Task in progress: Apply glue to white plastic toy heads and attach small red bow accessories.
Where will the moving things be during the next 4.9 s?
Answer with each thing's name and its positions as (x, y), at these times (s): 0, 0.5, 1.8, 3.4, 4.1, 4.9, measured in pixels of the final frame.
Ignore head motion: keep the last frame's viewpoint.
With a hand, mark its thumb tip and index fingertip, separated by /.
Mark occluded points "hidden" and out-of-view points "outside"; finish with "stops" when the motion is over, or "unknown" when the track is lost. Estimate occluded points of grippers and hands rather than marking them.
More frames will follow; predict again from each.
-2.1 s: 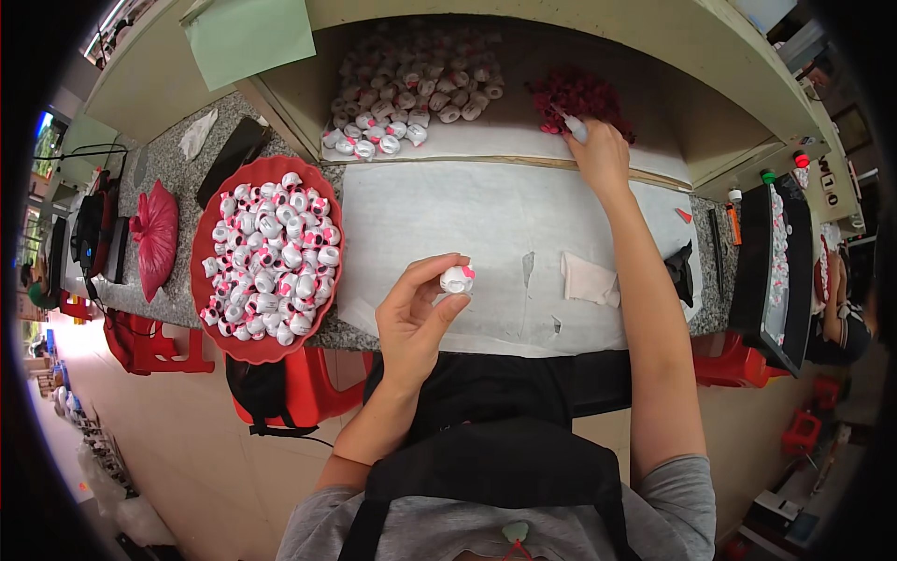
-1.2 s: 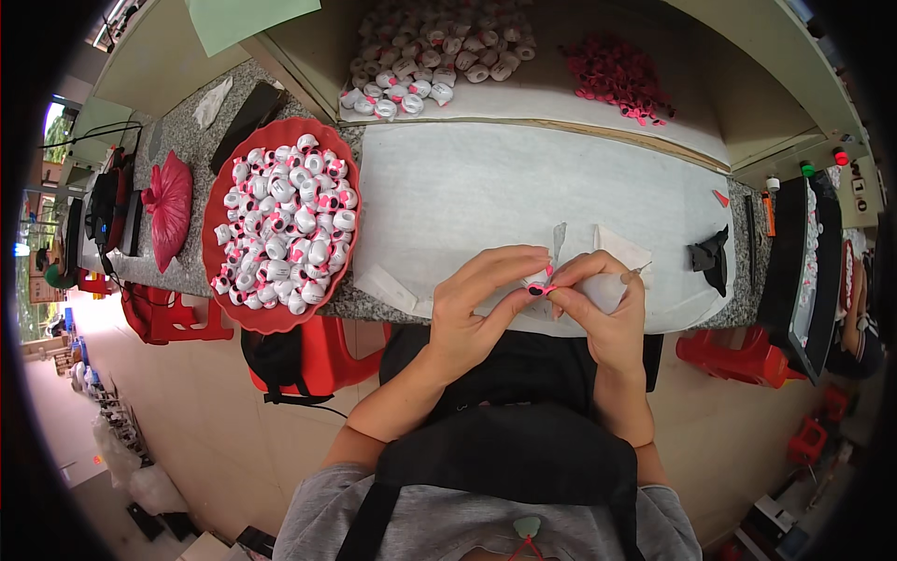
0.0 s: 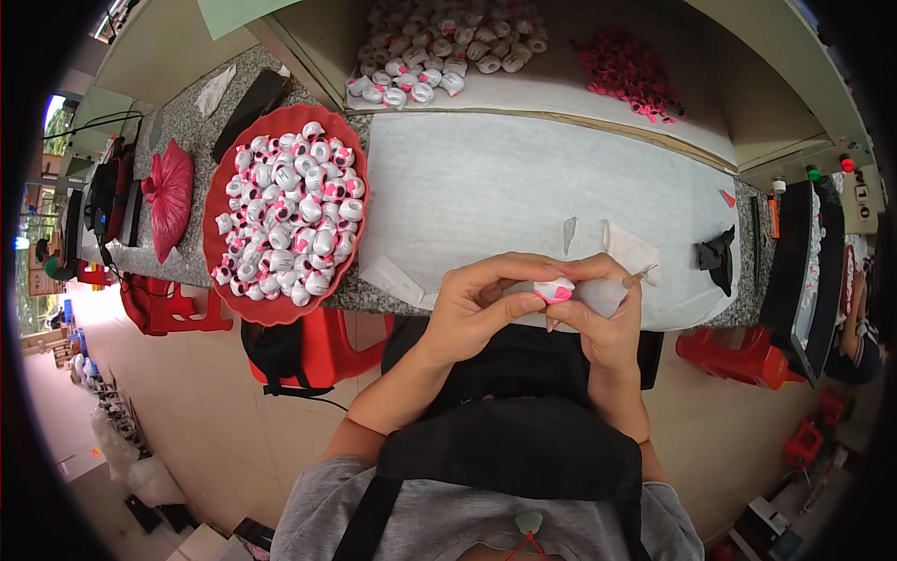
translucent glue bottle: (603, 295) (607, 294) (611, 269) (697, 302) (638, 349) (637, 359)
white toy head with pink bow: (554, 289) (560, 279) (282, 206) hidden hidden hidden
white toy head with pink bow: hidden hidden hidden (553, 252) (545, 263) (551, 270)
left hand: (537, 307)/(551, 275) (541, 295)/(558, 263) (299, 225)/(272, 199) (543, 270)/(547, 231) (540, 287)/(535, 237) (547, 294)/(544, 245)
right hand: (553, 305)/(558, 272) (560, 293)/(567, 259) (575, 263)/(581, 214) (678, 309)/(706, 283) (591, 370)/(653, 334) (600, 387)/(653, 345)

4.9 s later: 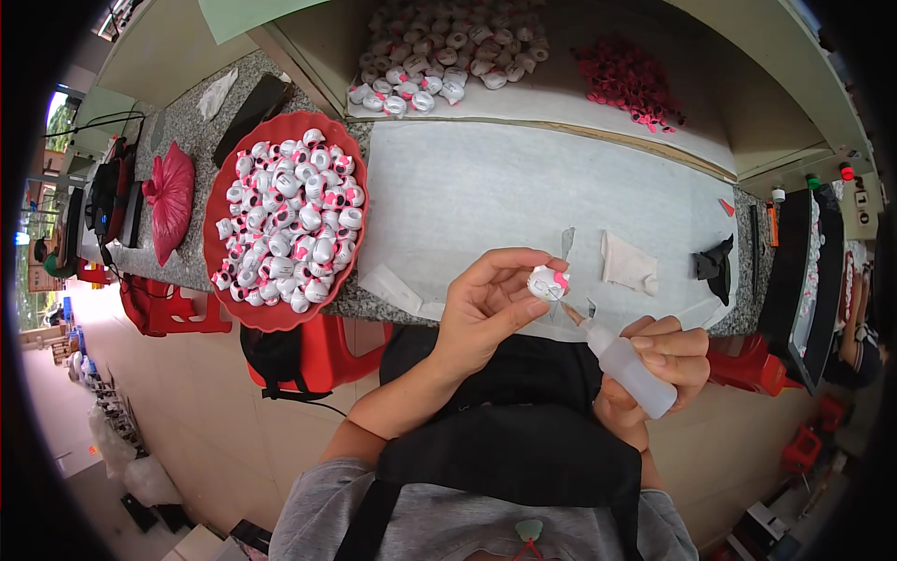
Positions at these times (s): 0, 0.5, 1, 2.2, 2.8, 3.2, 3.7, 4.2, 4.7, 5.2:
translucent glue bottle: (632, 373) (623, 371) (667, 298) (643, 154) (618, 293) (606, 297) (597, 308) (598, 308) (596, 301) (588, 297)
white toy head with pink bow: (548, 283) (548, 284) (497, 249) (490, 239) (543, 270) (543, 281) (552, 301) (554, 297) (553, 290) (547, 291)
left hand: (543, 307)/(542, 258) (544, 310)/(549, 268) (505, 280)/(500, 233) (497, 262)/(477, 212) (537, 289)/(539, 254) (541, 305)/(544, 275) (540, 315)/(551, 284) (535, 314)/(550, 279) (540, 306)/(552, 276) (534, 303)/(543, 277)
right hand: (594, 400)/(648, 359) (588, 393)/(643, 358) (646, 296)/(684, 280) (629, 152)/(625, 134) (568, 300)/(579, 286) (557, 297)/(571, 285) (546, 322)/(560, 286) (554, 311)/(561, 280) (558, 306)/(560, 274) (545, 313)/(547, 276)

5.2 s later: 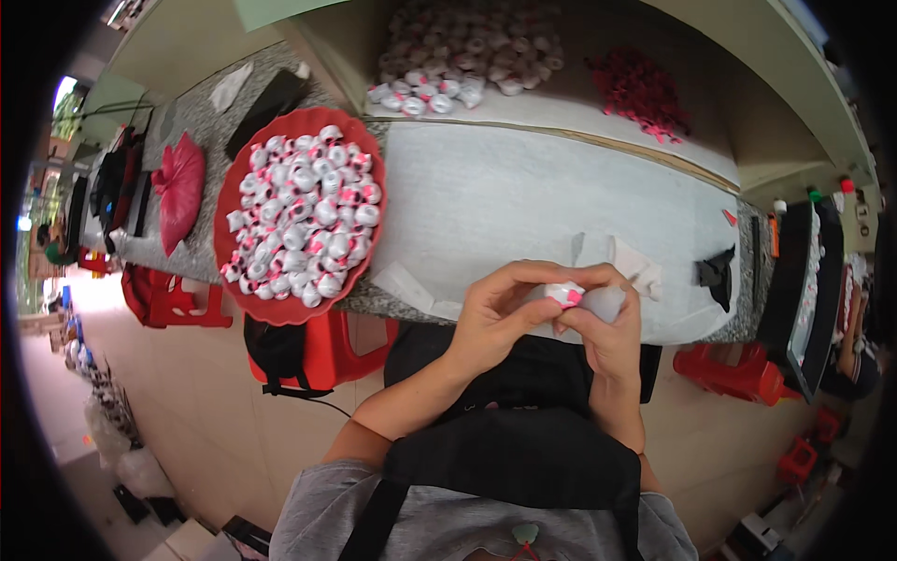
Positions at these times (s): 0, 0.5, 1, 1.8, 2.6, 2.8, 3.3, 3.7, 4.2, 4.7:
translucent glue bottle: (603, 302) (611, 312) (616, 294) (664, 285) (646, 374) (637, 374) (645, 371) (640, 376) (640, 376) (630, 372)
white toy head with pink bow: hidden hidden hidden (577, 184) (555, 277) (557, 279) (554, 280) (559, 284) stops
left hand: (552, 305)/(562, 280) (552, 308)/(563, 282) (338, 223)/(302, 187) (574, 195)/(577, 167) (550, 300)/(547, 251) (551, 301)/(549, 251) (551, 302)/(547, 253) (554, 304)/(552, 259) (555, 309)/(553, 262) (554, 310)/(561, 269)
right hand: (561, 314)/(565, 279) (568, 313)/(582, 286) (579, 296)/(589, 245) (656, 300)/(665, 259) (604, 396)/(666, 363) (584, 392)/(653, 367) (604, 393)/(659, 360) (603, 394)/(656, 364) (603, 394)/(656, 364) (597, 389)/(651, 360)

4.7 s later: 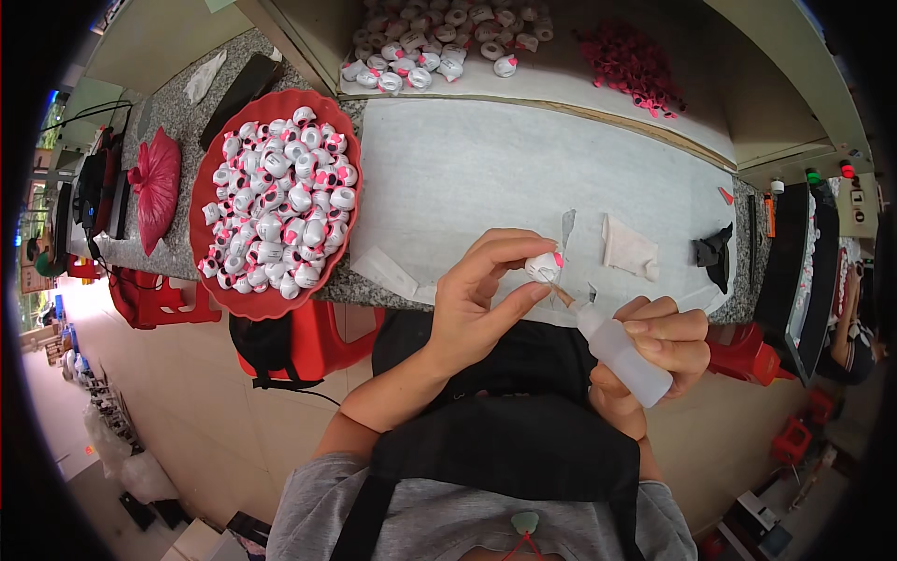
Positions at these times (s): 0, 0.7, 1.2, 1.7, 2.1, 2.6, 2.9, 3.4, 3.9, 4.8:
translucent glue bottle: (626, 359) (657, 171) (626, 95) (615, 248) (642, 269) (613, 271) (600, 287) (600, 296) (601, 302) (598, 303)
white toy head with pink bow: (544, 265) (469, 218) (487, 227) (546, 251) (545, 256) (550, 263) (543, 266) (555, 291) stops
small pink and black accessory: hidden hidden hidden (572, 243) (584, 266) (549, 276) (543, 279) (553, 302) hidden hidden
left hand: (540, 291)/(545, 247) (470, 243)/(453, 190) (490, 253)/(479, 202) (543, 277)/(543, 226) (540, 278)/(538, 234) (538, 284)/(545, 252) (536, 288)/(541, 243) (541, 305)/(551, 277) (543, 312)/(553, 286) (539, 313)/(550, 281)
right hand: (591, 379)/(649, 345) (643, 175)/(655, 154) (615, 100)/(620, 82) (574, 250)/(580, 244) (598, 265)/(608, 259) (571, 279)/(581, 270) (559, 288)/(573, 263) (551, 309)/(554, 270) (553, 316)/(562, 279) (556, 310)/(556, 272)

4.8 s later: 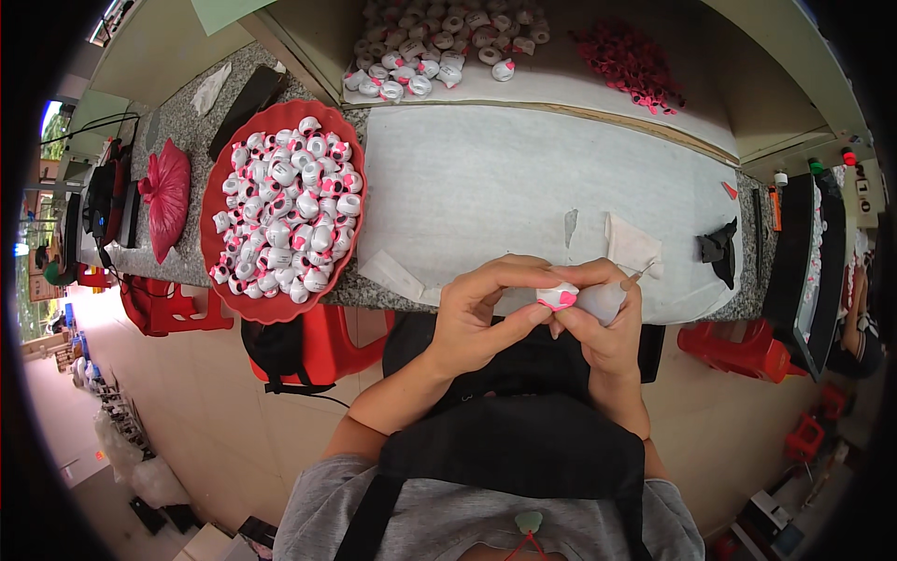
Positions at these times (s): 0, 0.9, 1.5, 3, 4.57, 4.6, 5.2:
translucent glue bottle: (601, 302) (611, 304) (573, 282) (676, 322) (634, 360) stops
white toy head with pink bow: (556, 295) (569, 302) (508, 266) hidden hidden hidden hidden
white toy head with pink bow: (503, 70) (503, 70) (503, 70) (547, 258) (549, 266) stops
left hand: (542, 312)/(552, 281) (556, 319)/(558, 293) (497, 280)/(496, 255) (546, 280)/(547, 232) (550, 292)/(552, 235) (550, 293)/(553, 237) (548, 293)/(553, 247)
right hand: (559, 310)/(558, 272) (571, 317)/(571, 285) (531, 291)/(525, 241) (669, 337)/(696, 297) (583, 376)/(655, 350) (582, 375)/(656, 349) (594, 376)/(652, 349)

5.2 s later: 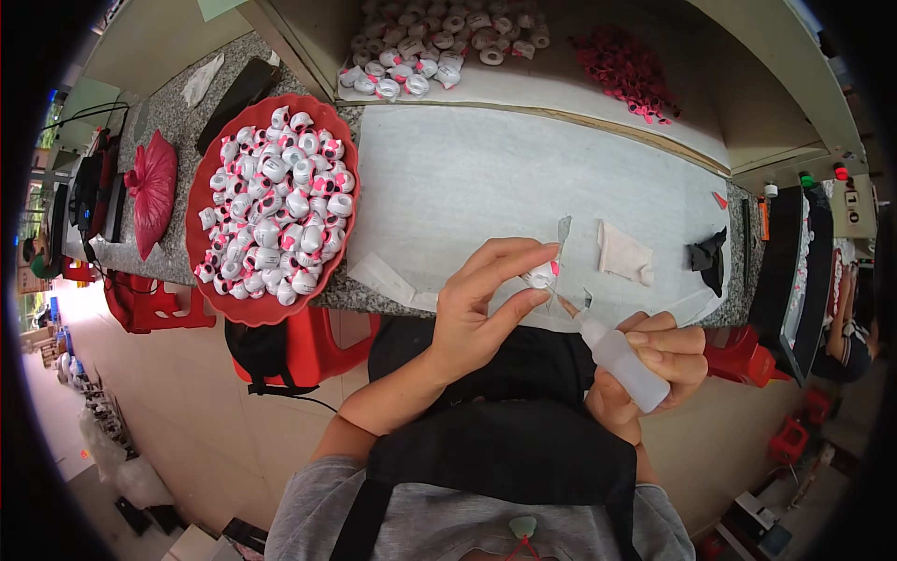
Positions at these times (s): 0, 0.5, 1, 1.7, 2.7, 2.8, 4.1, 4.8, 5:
translucent glue bottle: (626, 366) (670, 211) (614, 126) (615, 279) (583, 288) (587, 288) (590, 298) stops
white toy head with pink bow: (542, 272) (486, 227) (470, 221) (523, 245) (542, 277) (544, 280) (545, 287) stops
small pink and black accessory: hidden hidden hidden (556, 278) (539, 290) (542, 293) hidden hidden hidden
left hand: (541, 299)/(548, 254) (494, 253)/(478, 194) (480, 244)/(465, 197) (523, 267)/(520, 223) (528, 294)/(536, 260) (531, 300)/(541, 264) (531, 303)/(541, 270) stops
right hand: (590, 383)/(646, 356) (651, 218)/(670, 193) (615, 133)/(613, 111) (570, 281)/(580, 274) (534, 303)/(545, 258) (536, 306)/(546, 261) (547, 303)/(547, 268) (549, 313)/(549, 277) (548, 310)/(548, 274)

